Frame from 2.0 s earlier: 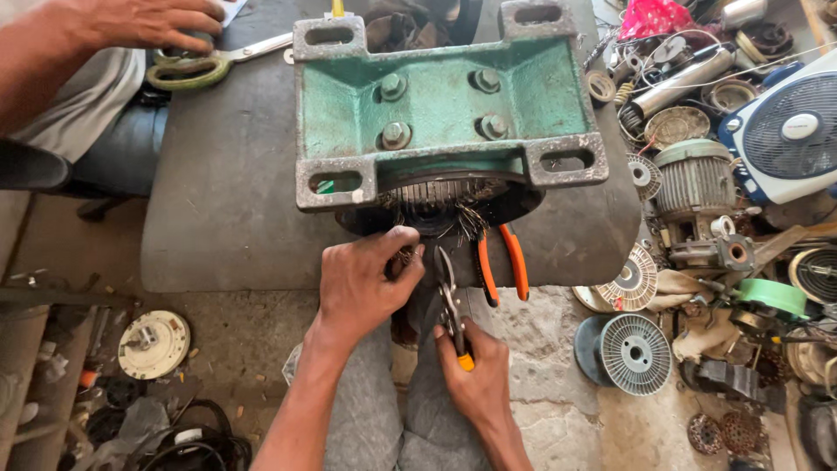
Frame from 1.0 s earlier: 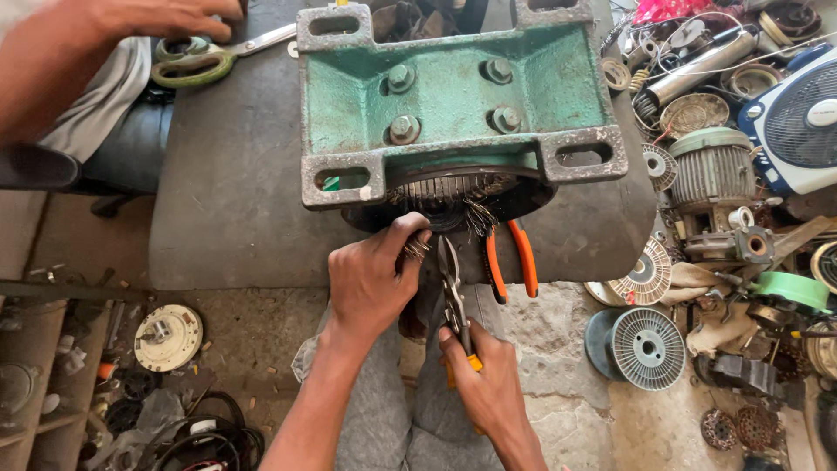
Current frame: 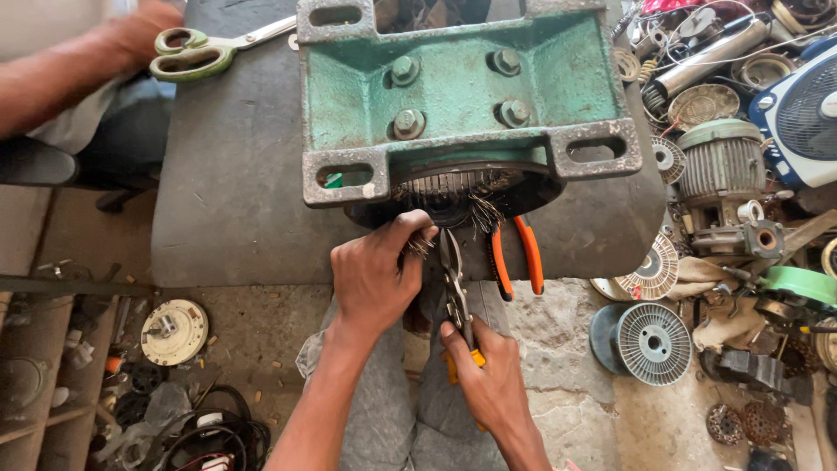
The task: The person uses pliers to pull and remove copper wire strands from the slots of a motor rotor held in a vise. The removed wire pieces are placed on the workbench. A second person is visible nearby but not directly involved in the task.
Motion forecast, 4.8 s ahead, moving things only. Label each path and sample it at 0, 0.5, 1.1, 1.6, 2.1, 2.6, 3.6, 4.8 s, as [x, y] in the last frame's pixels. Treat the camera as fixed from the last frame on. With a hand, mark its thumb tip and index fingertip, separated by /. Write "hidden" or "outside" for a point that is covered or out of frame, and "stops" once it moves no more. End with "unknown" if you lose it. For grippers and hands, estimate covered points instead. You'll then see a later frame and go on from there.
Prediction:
yellow-handled metal snips: [458, 304] [469, 302] [454, 279] [452, 278] [456, 309] [479, 315] [459, 303] [472, 301]
right hand: [447, 327]/[453, 344] [455, 322]/[457, 340] [441, 303]/[449, 321] [439, 301]/[446, 308] [446, 330]/[457, 338] [463, 341]/[459, 341] [452, 335]/[455, 339] [462, 333]/[462, 337]

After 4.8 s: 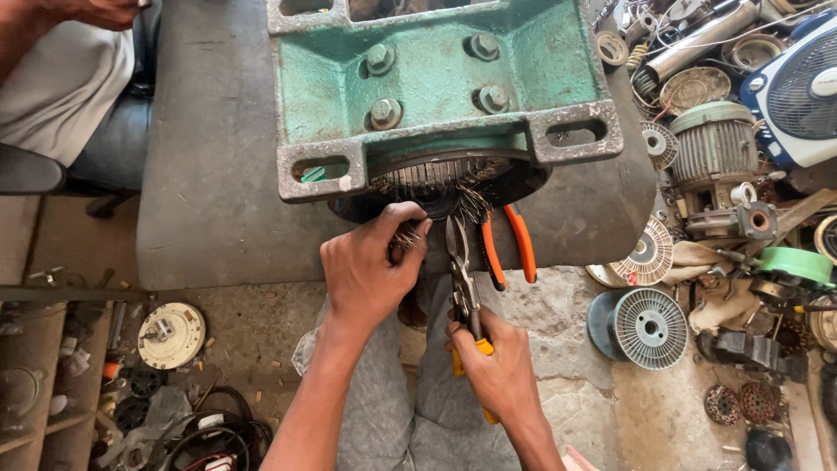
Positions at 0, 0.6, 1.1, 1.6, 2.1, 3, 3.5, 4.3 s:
yellow-handled metal snips: [466, 293] [452, 270] [450, 269] [443, 271] [448, 296] [448, 304] [448, 292] [444, 279]
left hand: [426, 225]/[417, 212] [422, 222]/[418, 203] [421, 225]/[417, 208] [416, 225]/[417, 208] [422, 240]/[412, 230] [418, 233]/[411, 217] stops
right hand: [457, 325]/[457, 329] [448, 300]/[461, 308] [439, 299]/[447, 298] [434, 295]/[447, 294] [438, 315]/[450, 323] [440, 332]/[446, 345] [436, 315]/[452, 332] [432, 297]/[440, 308]

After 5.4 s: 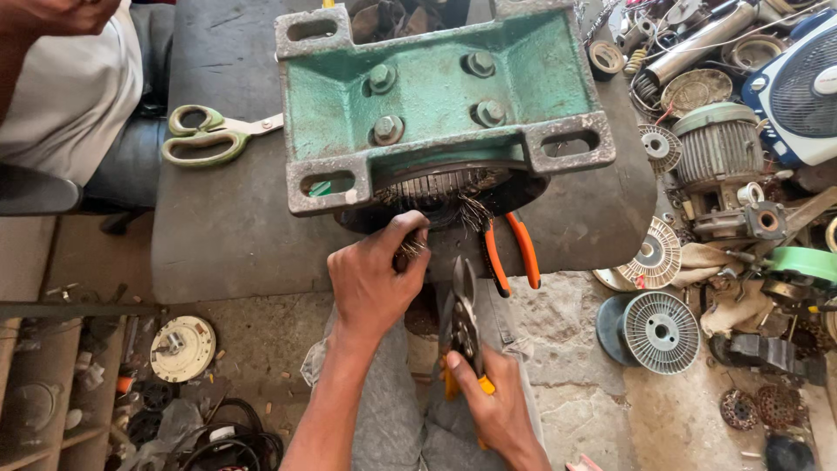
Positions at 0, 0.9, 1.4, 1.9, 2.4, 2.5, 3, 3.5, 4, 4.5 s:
yellow-handled metal snips: [464, 332] [451, 299] [445, 299] [457, 303] [453, 292] stops
right hand: [453, 354]/[453, 367] [442, 324]/[448, 344] [436, 319]/[445, 326] [448, 323]/[456, 329] [450, 319]/[462, 332] [449, 318]/[463, 334] [448, 312]/[458, 330] [437, 309]/[453, 323] [439, 317]/[448, 337] [439, 310]/[452, 328]

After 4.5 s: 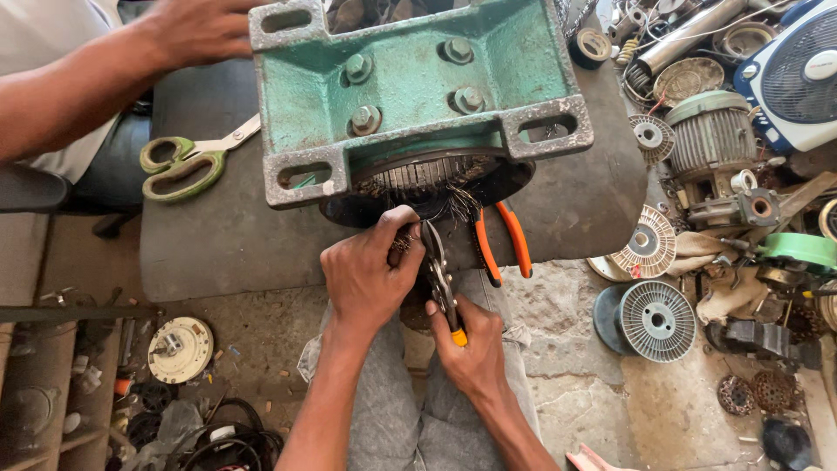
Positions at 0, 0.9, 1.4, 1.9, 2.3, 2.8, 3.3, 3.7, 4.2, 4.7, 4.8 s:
yellow-handled metal snips: [442, 285] [446, 295] [492, 294] [471, 337] [471, 336] [467, 338] [472, 342] [457, 322] [444, 288] [445, 302] [444, 303]
left hand: [415, 228]/[408, 212] [417, 234]/[410, 224] [418, 223]/[408, 209] [431, 218]/[416, 192] [450, 241]/[424, 208] [443, 229]/[428, 208] [448, 222]/[441, 220] [415, 256]/[402, 229] [412, 235]/[404, 223] [408, 226]/[403, 215] [409, 225]/[405, 216]
right hand: [432, 304]/[446, 321] [436, 317]/[464, 340] [461, 299]/[458, 307] [454, 357]/[459, 357] [457, 354]/[462, 359] [453, 359]/[459, 364] [457, 362]/[458, 363] [447, 344]/[465, 360] [438, 313]/[450, 334] [439, 330]/[455, 356] [439, 331]/[455, 357]

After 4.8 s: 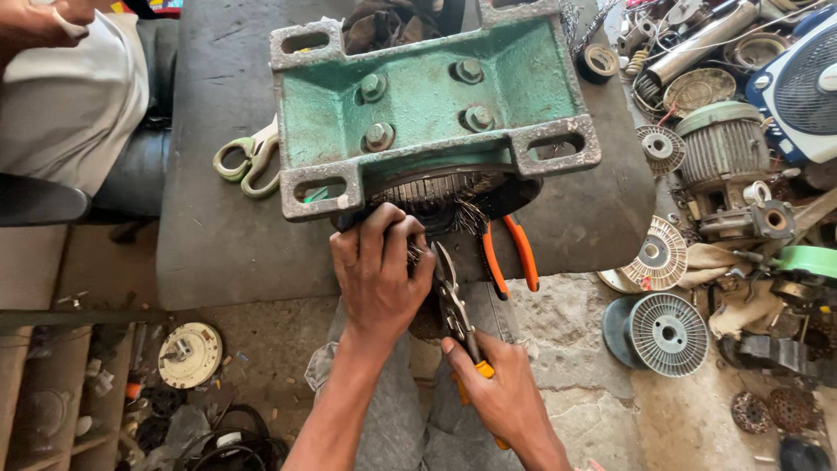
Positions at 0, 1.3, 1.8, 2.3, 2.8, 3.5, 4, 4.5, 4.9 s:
yellow-handled metal snips: [452, 314] [449, 292] [459, 306] [473, 312] [458, 314] [454, 299] [458, 303] [457, 301] [544, 289]
right hand: [448, 342]/[464, 369] [428, 313]/[454, 326] [446, 331]/[461, 348] [453, 336]/[452, 345] [448, 343]/[457, 357] [444, 324]/[460, 343] [450, 329]/[457, 333] [449, 332]/[460, 343] [515, 303]/[501, 302]

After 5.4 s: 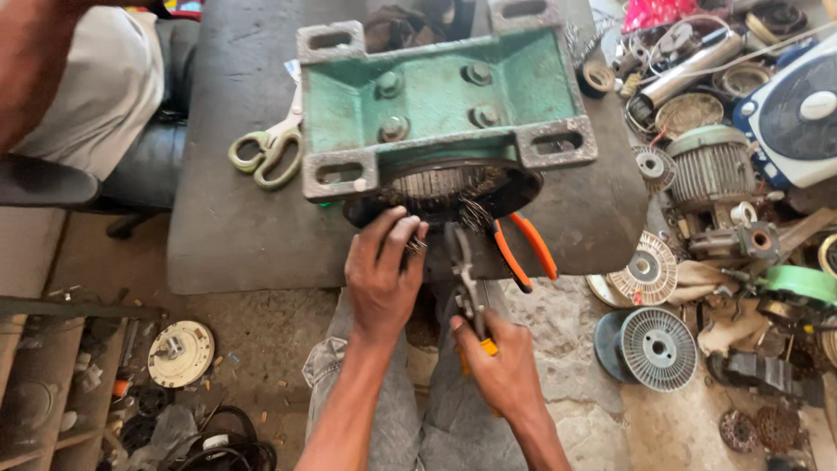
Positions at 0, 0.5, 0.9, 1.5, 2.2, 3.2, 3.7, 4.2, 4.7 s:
yellow-handled metal snips: [468, 296] [537, 322] [473, 330] [467, 311] [485, 336] [460, 293] [450, 325] [458, 331] [458, 329]
left hand: [423, 230]/[412, 218] [420, 225]/[411, 205] [414, 248]/[407, 207] [425, 238]/[424, 217] [428, 260]/[430, 237] [423, 247]/[424, 228] [412, 237]/[414, 218] [426, 244]/[428, 223] [424, 257]/[429, 223]
right hand: [458, 322]/[468, 337] [515, 350]/[505, 335] [467, 360]/[478, 369] [457, 332]/[477, 360] [485, 358]/[512, 391] [453, 318]/[473, 340] [469, 405]/[460, 324] [444, 383]/[463, 346] [445, 369]/[447, 362]

